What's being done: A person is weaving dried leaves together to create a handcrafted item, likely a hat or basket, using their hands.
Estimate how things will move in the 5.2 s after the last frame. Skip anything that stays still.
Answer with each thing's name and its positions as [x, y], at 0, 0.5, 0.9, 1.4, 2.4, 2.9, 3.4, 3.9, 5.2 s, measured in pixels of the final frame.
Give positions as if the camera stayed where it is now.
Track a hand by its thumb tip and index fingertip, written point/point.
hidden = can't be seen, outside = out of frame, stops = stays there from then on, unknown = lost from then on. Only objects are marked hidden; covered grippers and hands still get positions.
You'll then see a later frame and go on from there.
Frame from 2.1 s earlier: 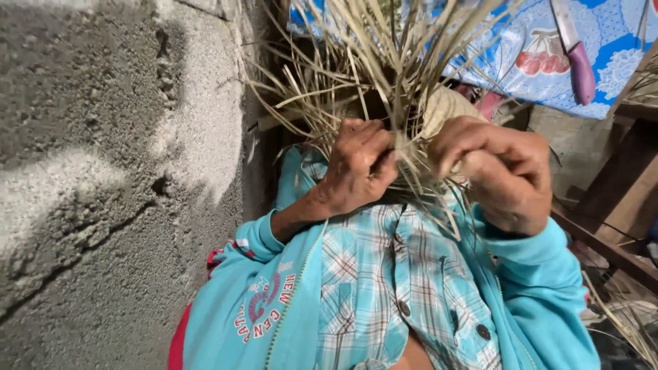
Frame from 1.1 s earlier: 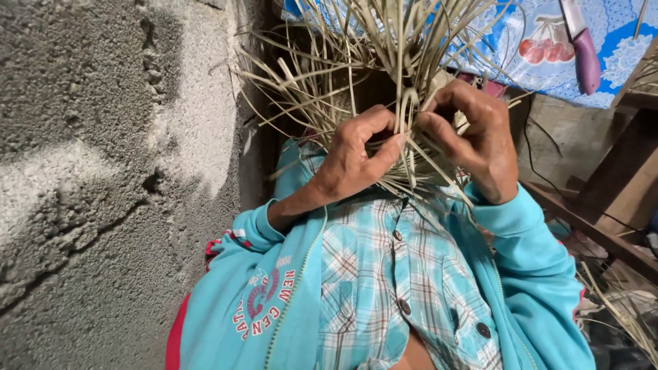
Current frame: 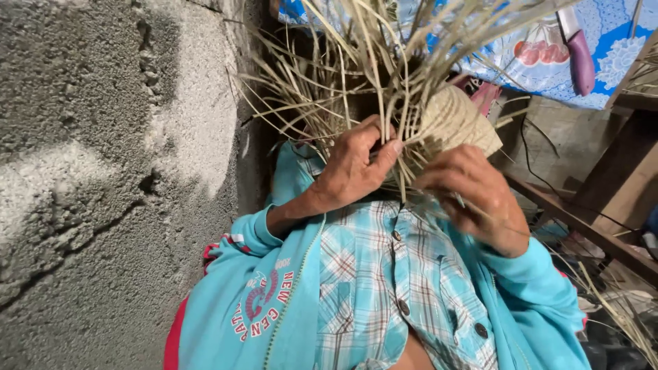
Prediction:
left hand: [400, 139]/[396, 144] [398, 140]/[397, 147] [399, 140]/[398, 150] [406, 143]/[403, 151] [406, 147]/[407, 153] [410, 143]/[406, 151] [404, 146]/[405, 153] [407, 142]/[386, 160] [412, 144]/[411, 150]
right hand: [425, 187]/[416, 183] [412, 160]/[415, 153] [411, 167]/[416, 150] [409, 170]/[404, 161] [415, 185]/[415, 181] [408, 205]/[403, 197] [418, 157]/[419, 152] [425, 152]/[429, 140] [414, 122]/[407, 121]

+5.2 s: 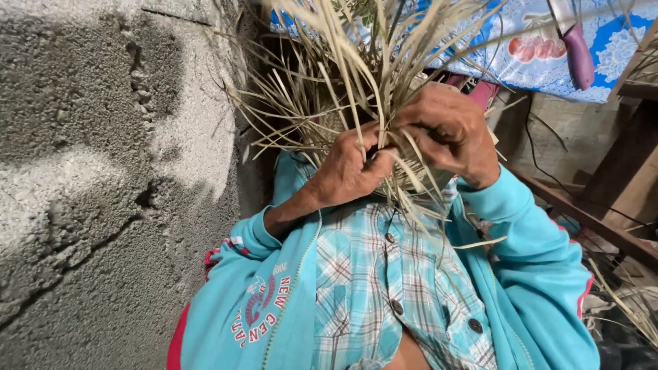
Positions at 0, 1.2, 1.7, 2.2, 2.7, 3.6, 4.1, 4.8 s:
partly woven dried-leaf basket: [389, 113] [389, 113] [395, 112] [388, 115] [397, 110] [383, 135] [372, 120] [371, 125]
left hand: [399, 149]/[401, 154] [394, 129]/[396, 150] [403, 132]/[390, 153] [397, 141]/[397, 149] [382, 141]/[364, 139] [351, 166]/[354, 169] [337, 151]/[344, 141] [323, 160]/[332, 142]
right hand: [402, 126]/[395, 125] [413, 135]/[416, 129] [419, 170]/[415, 160] [408, 157]/[410, 141] [407, 180]/[394, 156] [355, 174]/[352, 169] [359, 175]/[345, 150] [353, 183]/[343, 173]

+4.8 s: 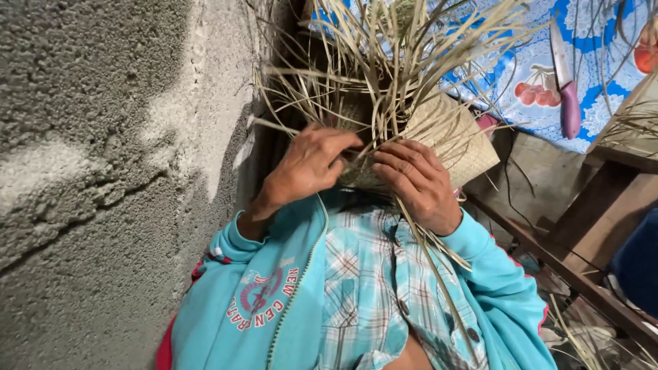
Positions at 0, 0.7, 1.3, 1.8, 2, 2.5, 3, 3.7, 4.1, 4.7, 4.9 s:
partly woven dried-leaf basket: [401, 128] [403, 128] [405, 123] [410, 121] [410, 120] [414, 120] [414, 123] [413, 123] [420, 120] stops
left hand: [343, 156]/[356, 140] [369, 157]/[377, 140] [396, 173]/[400, 166] [407, 165]/[401, 164] [411, 164]/[406, 164] [412, 148]/[409, 158] [414, 162]/[406, 162] [413, 161]/[403, 163] [418, 153]/[409, 161] [415, 154]/[408, 161] [421, 158]/[411, 164]
right hand: [382, 177]/[373, 167] [384, 170]/[378, 166] [415, 147]/[413, 143] [426, 136]/[430, 134] [435, 139]/[439, 138] [446, 148]/[444, 150] [440, 138]/[445, 140] [454, 130]/[459, 135] [461, 114]/[468, 124] [436, 154]/[431, 149] [421, 154]/[418, 137]

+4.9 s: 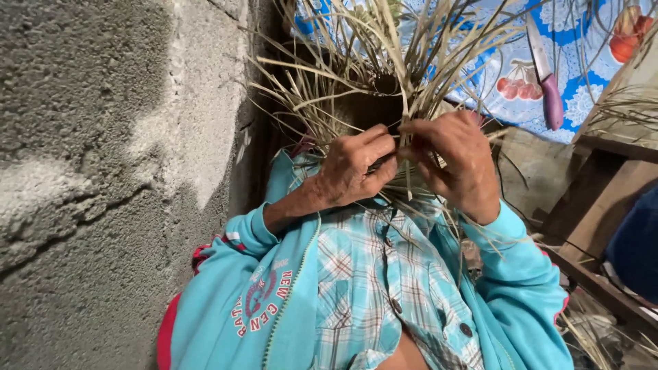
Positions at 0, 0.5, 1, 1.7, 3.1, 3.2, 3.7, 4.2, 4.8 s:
left hand: [402, 155]/[393, 162] [402, 154]/[394, 161] [393, 145]/[387, 155] [395, 140]/[380, 150] [398, 145]/[389, 156] [400, 150]/[393, 158] [393, 142]/[394, 154] [398, 148]/[400, 152] [404, 149]/[403, 155]
right hand: [401, 152]/[396, 135] [402, 150]/[407, 144] [405, 133]/[407, 132] [396, 130]/[394, 130] [405, 165]/[402, 159] [407, 166]/[405, 162] [411, 169]/[399, 163] [400, 144]/[411, 140] [412, 168]/[410, 162]

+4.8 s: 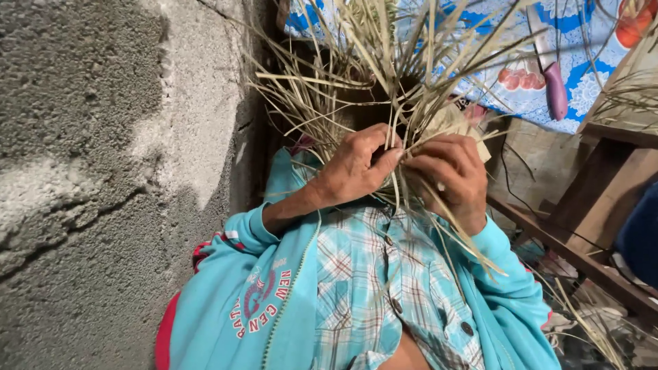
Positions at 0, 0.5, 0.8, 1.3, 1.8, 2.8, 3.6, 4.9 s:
left hand: [401, 146]/[401, 152] [393, 143]/[394, 142] [393, 144]/[395, 141] [402, 157]/[403, 153] [403, 151]/[404, 157] [407, 159]/[412, 160] [401, 154]/[411, 161] [408, 148]/[409, 162]
right hand: [410, 166]/[408, 160] [409, 160]/[402, 145] [406, 167]/[399, 153] [409, 153]/[406, 147] [414, 180]/[407, 163] [413, 156]/[415, 152] [423, 174]/[424, 170] [424, 178]/[420, 180]

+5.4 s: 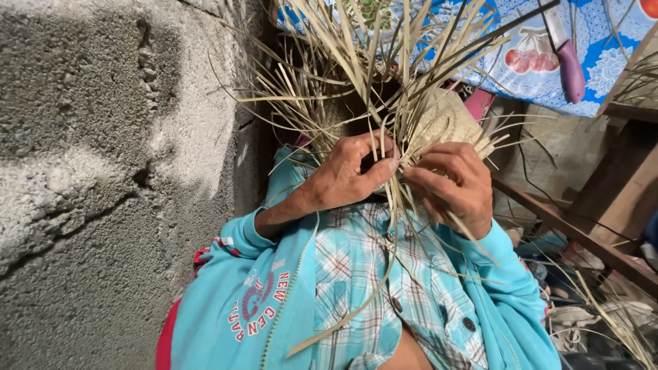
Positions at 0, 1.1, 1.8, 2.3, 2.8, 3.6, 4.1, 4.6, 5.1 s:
partly woven dried-leaf basket: [396, 120] [393, 118] [395, 116] [398, 118] [399, 118] [411, 111] [393, 113] [405, 124] [396, 113]
left hand: [399, 155]/[396, 164] [405, 149]/[395, 165] [394, 154]/[394, 161] [399, 151]/[382, 169] [400, 151]/[395, 163] [407, 162]/[400, 170] [404, 149]/[380, 175] [423, 177]/[414, 190] [399, 137]/[385, 153]
right hand: [411, 179]/[406, 172] [413, 169]/[406, 162] [406, 163]/[408, 152] [417, 165]/[418, 148] [413, 164]/[408, 155] [417, 155]/[419, 152] [406, 146]/[410, 137] [434, 187]/[441, 178] [407, 178]/[394, 160]

